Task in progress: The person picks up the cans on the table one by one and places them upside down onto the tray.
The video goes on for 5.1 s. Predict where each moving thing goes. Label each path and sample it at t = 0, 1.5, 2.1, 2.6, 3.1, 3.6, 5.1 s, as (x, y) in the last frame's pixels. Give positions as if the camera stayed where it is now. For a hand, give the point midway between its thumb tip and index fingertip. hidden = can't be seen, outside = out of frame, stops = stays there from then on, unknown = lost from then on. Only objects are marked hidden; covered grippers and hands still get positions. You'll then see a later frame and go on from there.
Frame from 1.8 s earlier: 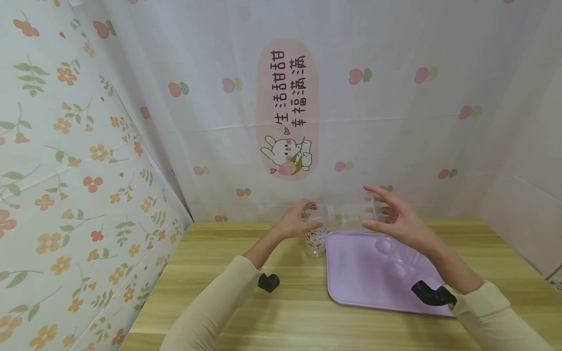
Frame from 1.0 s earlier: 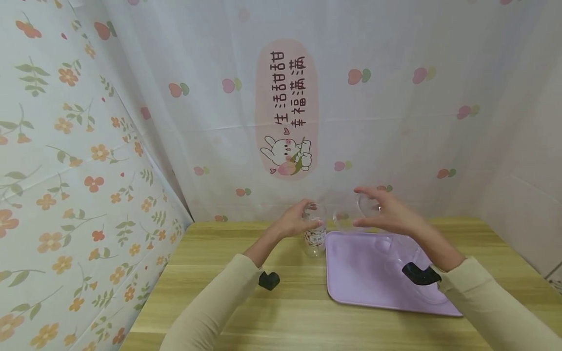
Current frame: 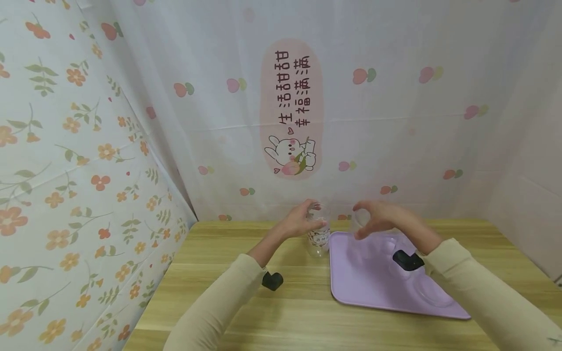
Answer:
clear wide plastic jar: (358, 228) (358, 237) stops
clear bottle with floral label: (319, 233) (319, 233) (319, 233) (319, 233) (318, 232) (315, 232) (289, 214)
left hand: (326, 214) (326, 214) (326, 214) (328, 212) (329, 217) (322, 216) (273, 202)
right hand: (358, 225) (351, 229) (352, 231) (352, 230) (352, 231) (348, 225) (382, 195)

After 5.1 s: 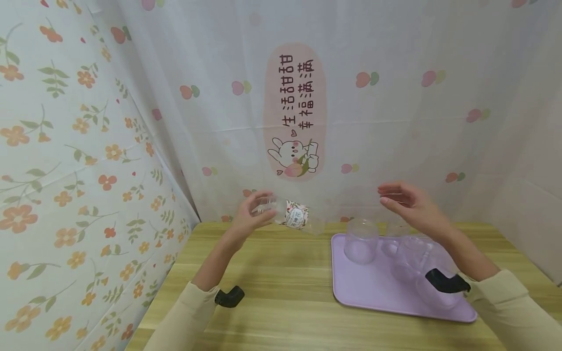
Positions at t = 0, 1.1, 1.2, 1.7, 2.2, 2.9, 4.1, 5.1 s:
clear bottle with floral label: (292, 214) (288, 214) (289, 215) (294, 217) (304, 218) (314, 214) (332, 215) (330, 218)
left hand: (277, 203) (267, 206) (267, 206) (272, 209) (281, 209) (290, 207) (308, 207) (301, 211)
right hand: (384, 196) (399, 196) (398, 196) (397, 195) (383, 199) (375, 201) (358, 208) (353, 216)

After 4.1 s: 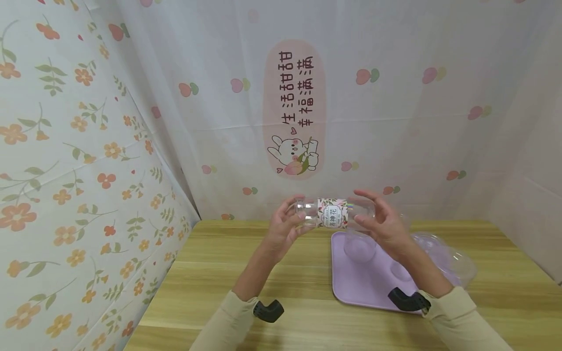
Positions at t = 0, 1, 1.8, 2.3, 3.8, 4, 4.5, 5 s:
clear bottle with floral label: (332, 214) (329, 217) (340, 219) (343, 219) (362, 220) (364, 221) (370, 225) (375, 225)
left hand: (307, 205) (301, 209) (292, 213) (287, 215) (273, 215) (270, 215) (264, 217) (261, 219)
right hand: (358, 206) (353, 214) (365, 215) (368, 215) (388, 217) (389, 216) (394, 217) (398, 215)

